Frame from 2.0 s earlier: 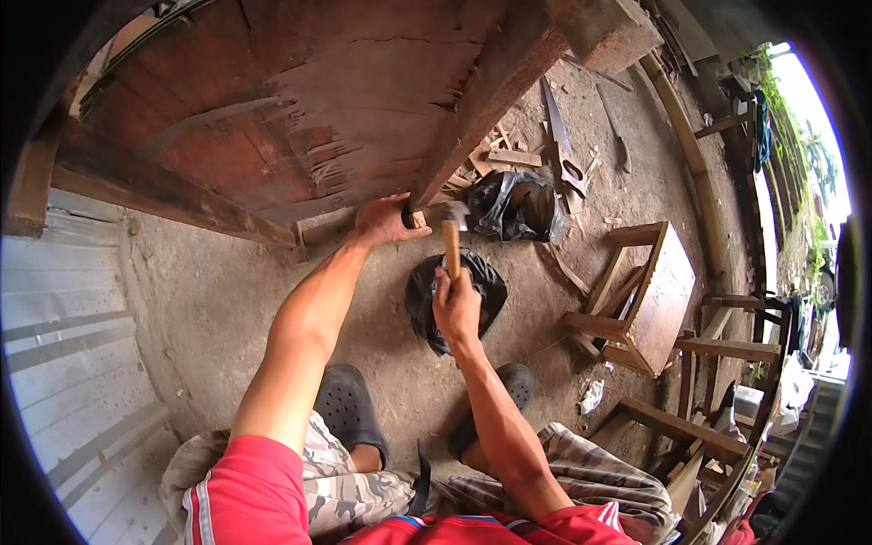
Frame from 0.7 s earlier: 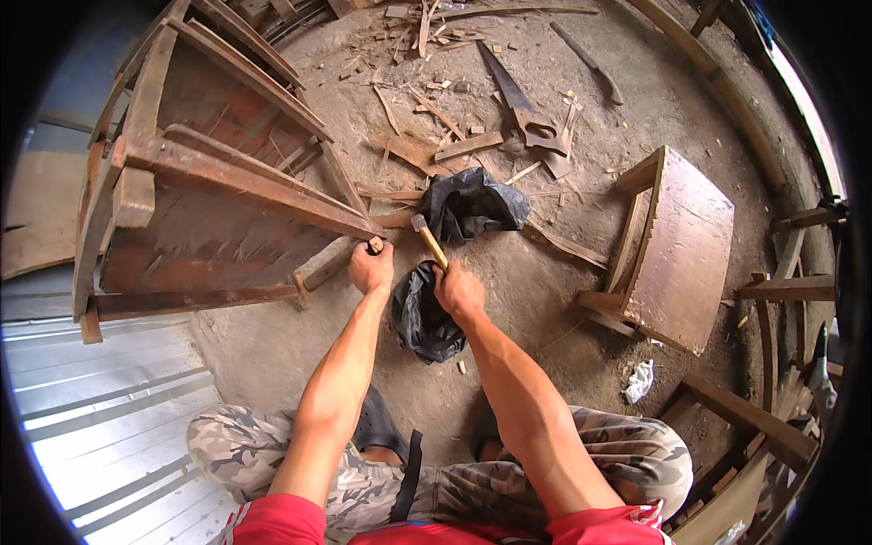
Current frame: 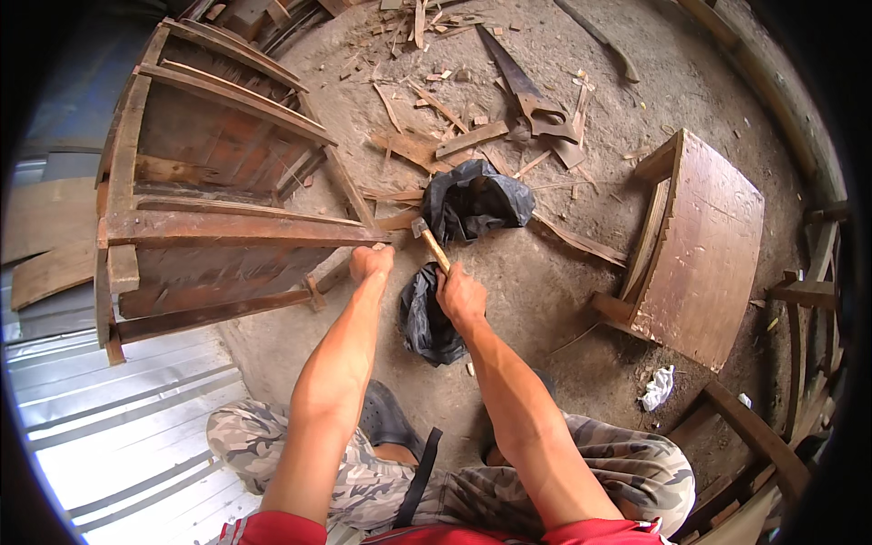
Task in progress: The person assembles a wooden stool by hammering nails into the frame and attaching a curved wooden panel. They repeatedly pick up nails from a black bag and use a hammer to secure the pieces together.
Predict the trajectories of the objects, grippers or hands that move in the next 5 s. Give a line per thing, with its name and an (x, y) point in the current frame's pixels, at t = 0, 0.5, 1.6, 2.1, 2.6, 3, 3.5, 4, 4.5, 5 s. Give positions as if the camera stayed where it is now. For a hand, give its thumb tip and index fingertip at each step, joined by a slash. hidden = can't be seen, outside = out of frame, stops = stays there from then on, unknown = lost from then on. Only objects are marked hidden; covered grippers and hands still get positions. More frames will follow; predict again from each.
three-tier wooden shelf frame: (225, 202) (226, 205) (226, 191) (223, 196) (227, 191) (223, 192) (230, 182) (234, 166) (250, 172) (232, 149)
left hand: (387, 247)/(375, 259) (391, 249)/(379, 258) (402, 251)/(383, 250) (397, 250)/(386, 260) (407, 254)/(377, 242) (392, 283)/(371, 259) (158, 87)/(135, 116) (126, 179)/(122, 172) (105, 304)/(92, 281) (206, 308)/(193, 308)
right hand: (438, 272)/(453, 277) (442, 275)/(455, 278) (446, 275)/(460, 271) (445, 276)/(458, 276) (448, 274)/(461, 272) (448, 267)/(460, 260) (374, 205)/(393, 196) (382, 185)/(400, 190) (380, 172)/(383, 181) (303, 99)/(321, 100)

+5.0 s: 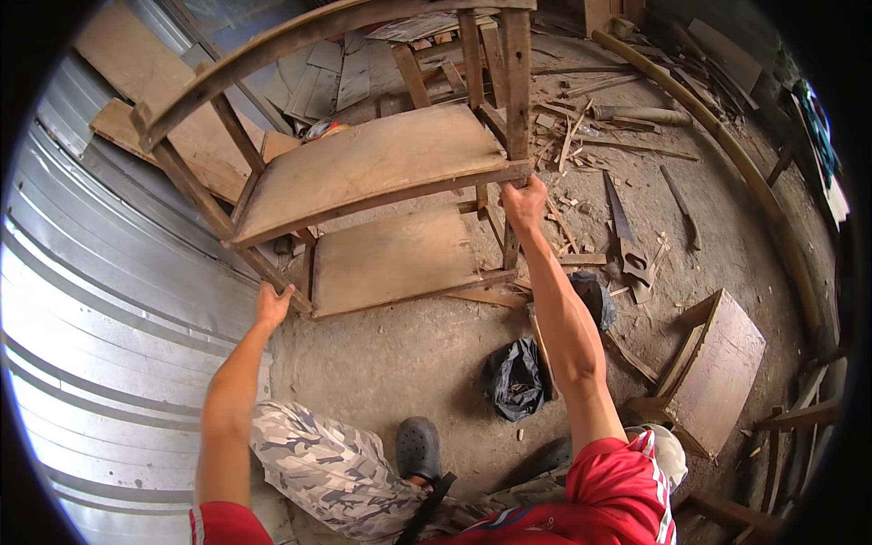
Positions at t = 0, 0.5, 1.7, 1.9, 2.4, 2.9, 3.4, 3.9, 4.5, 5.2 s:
three-tier wooden shelf frame: (375, 170) (380, 221) (341, 231) (334, 234) (325, 242) (332, 232) (329, 237) (335, 232) (331, 236) (321, 234)
left hand: (290, 287)/(273, 280) (321, 324)/(306, 325) (477, 331)/(463, 275) (476, 330)/(460, 275) (474, 336)/(457, 280) (475, 332)/(458, 277) (470, 336)/(456, 280) (475, 332)/(459, 277) (494, 296)/(490, 282) (489, 299)/(488, 285)
right hand: (500, 174)/(507, 182) (494, 229)/(496, 222) (477, 246)/(488, 232) (494, 249)/(496, 229) (532, 305)/(531, 305) (536, 340)/(538, 340) (531, 354)/(535, 349) (528, 357)/(534, 357) stops

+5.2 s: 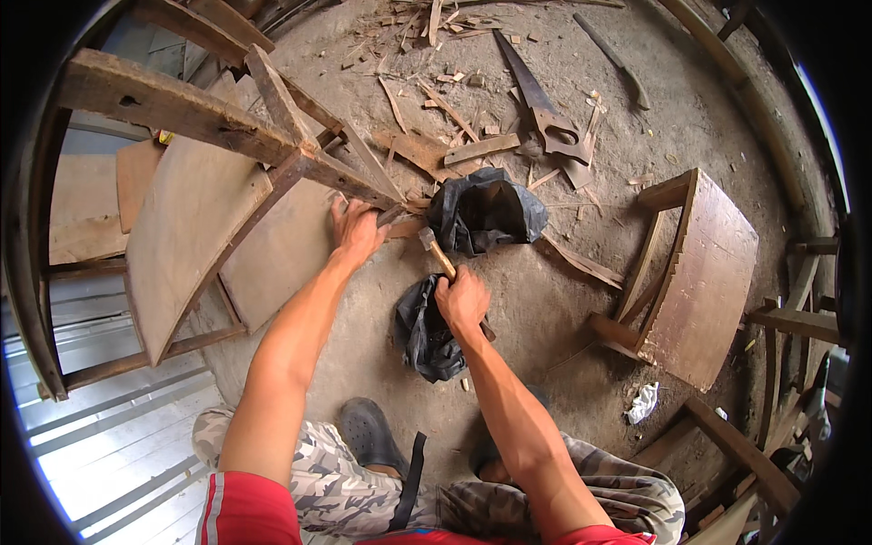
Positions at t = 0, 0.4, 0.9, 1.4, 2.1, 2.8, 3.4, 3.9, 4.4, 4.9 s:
wooden-handled hammer: (450, 270) (451, 273) (443, 272) (347, 277) (337, 283) (343, 284) (343, 276) (344, 288) (330, 276) (339, 273)
three-tier wooden shelf frame: (198, 225) (199, 219) (221, 193) (241, 188) (244, 191) (249, 190) (242, 188) (240, 189) (236, 188) (232, 189)
left hand: (386, 227)/(379, 210) (388, 228)/(384, 208) (343, 206)/(324, 190) (368, 271)/(341, 218) (333, 269)/(341, 214) (339, 272)/(344, 217) stops
right hand: (445, 281)/(456, 279) (449, 281)/(459, 280) (452, 272)/(466, 276) (397, 262)/(413, 261) (389, 260)/(402, 258) (393, 265)/(404, 263) (391, 261)/(405, 260) stops

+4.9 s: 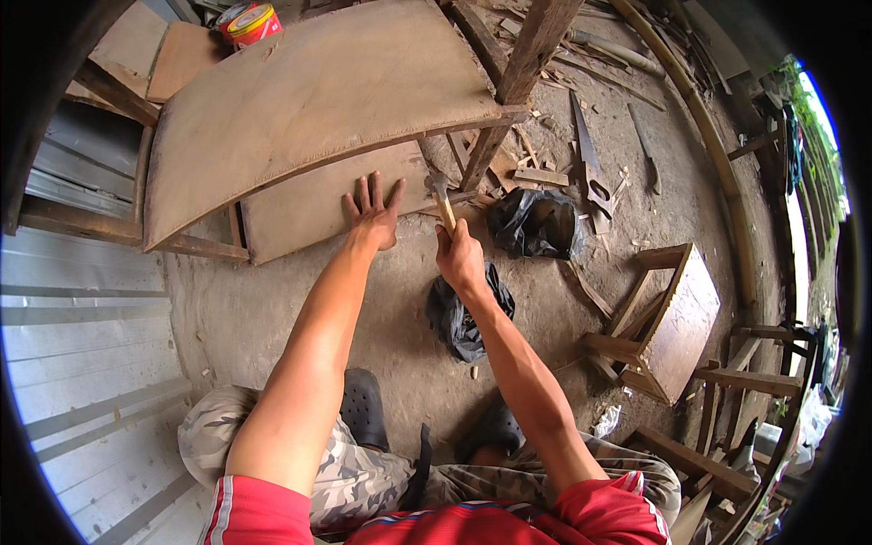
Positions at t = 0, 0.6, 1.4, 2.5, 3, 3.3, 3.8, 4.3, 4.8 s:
wooden-handled hammer: (448, 218) (444, 227) (516, 280) (504, 292) (512, 287) (515, 284) (508, 289) (511, 287) (526, 289)
three-tier wooden shelf frame: (307, 102) (312, 101) (312, 104) (318, 104) (299, 96) (296, 92) (271, 97) (272, 96) (308, 85)
left hand: (378, 234)/(401, 178) (379, 235)/(400, 178) (434, 230)/(417, 169) (472, 203)/(449, 186) (429, 222)/(406, 175) (424, 228)/(403, 174) (430, 205)/(424, 178) (430, 206)/(428, 182) (370, 148)/(373, 129)
right hand: (440, 230)/(454, 235) (437, 234)/(452, 238) (509, 286)/(520, 289) (495, 296)/(504, 301) (504, 287)/(513, 291) (503, 280)/(515, 281) (503, 279)/(510, 279) (500, 280)/(513, 280) (520, 226)/(538, 215)

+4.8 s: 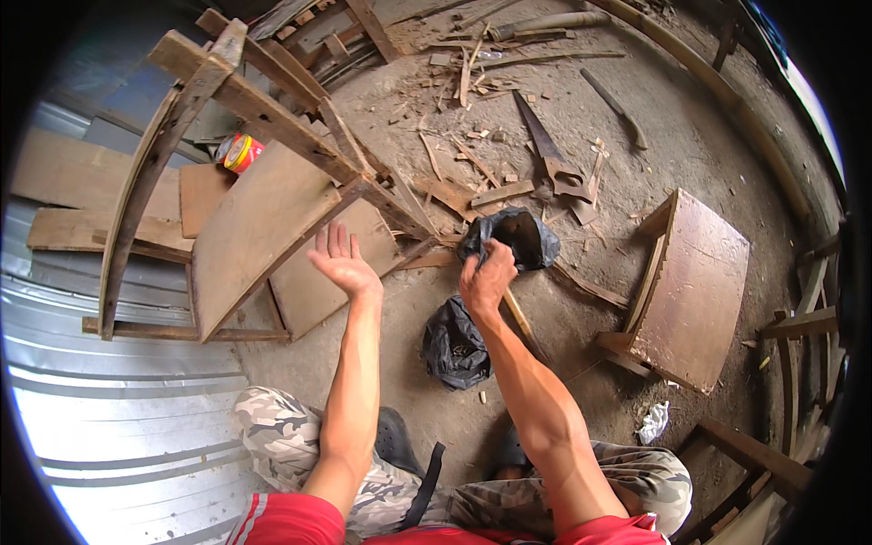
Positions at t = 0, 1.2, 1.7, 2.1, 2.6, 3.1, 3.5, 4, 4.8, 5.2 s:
three-tier wooden shelf frame: (266, 225) (266, 225) (266, 225) (266, 225) (266, 225) (266, 225) (266, 225) (239, 218) (227, 277) (215, 267)
thin bent wood strip: hidden hidden hidden hidden (295, 277) (372, 385) (375, 392) stops
left hand: (309, 249)/(321, 229) (390, 297)/(386, 298) (323, 333)/(315, 315) (264, 301)/(259, 292) (269, 283)/(253, 262) (281, 277)/(261, 248) (270, 266)/(267, 255) (288, 62)/(286, 80) (155, 302)/(173, 324) (125, 339)/(119, 300)
right hand: (473, 255)/(486, 239) (445, 238)/(448, 234) (303, 227)/(305, 204) (304, 235)/(304, 220) (301, 237)/(298, 225) (350, 356)/(352, 344) (417, 236)/(426, 249) (363, 115)/(386, 136) (238, 160)/(260, 173) (208, 170)/(237, 176)

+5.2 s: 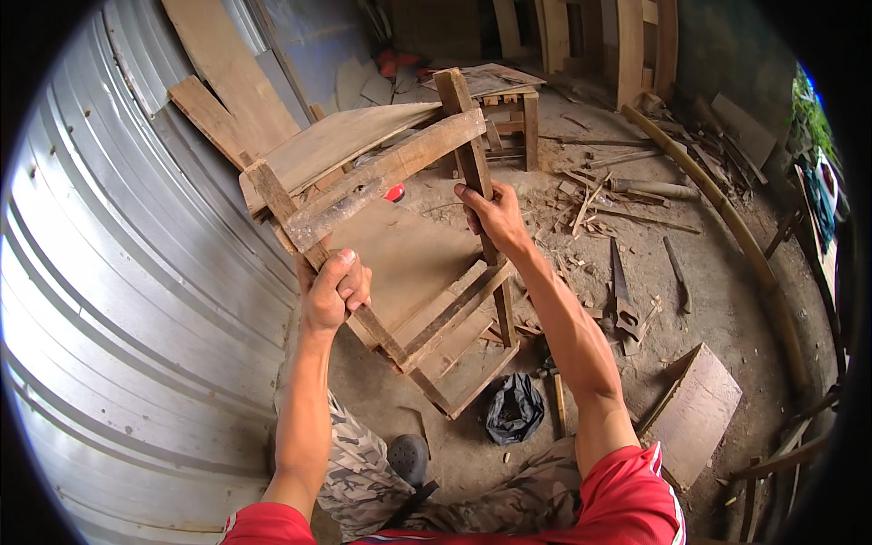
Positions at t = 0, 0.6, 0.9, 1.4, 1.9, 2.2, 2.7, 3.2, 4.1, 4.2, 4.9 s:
three-tier wooden shelf frame: (388, 252) (374, 216) (361, 224) (366, 233) (357, 242) (358, 241) (363, 254) (358, 265) (401, 240) (404, 241) (415, 244)
left hand: (342, 248)/(354, 218) (277, 175)/(283, 186) (244, 220)/(252, 228) (254, 267)/(251, 267) (349, 244)/(357, 260) (357, 252)/(358, 273) (323, 280)/(324, 299) (265, 318)/(268, 324) (269, 240)/(280, 251) (270, 239)/(283, 252) (260, 252)/(286, 255)
right hand: (457, 189)/(469, 208) (389, 216)/(403, 227) (348, 247)/(357, 259) (336, 279)/(345, 281) (427, 230)/(429, 242) (442, 235)/(446, 244) (456, 210)/(477, 208) (454, 181)/(466, 189) (516, 204)/(525, 214) (518, 205)/(528, 213) (550, 217)/(535, 224)

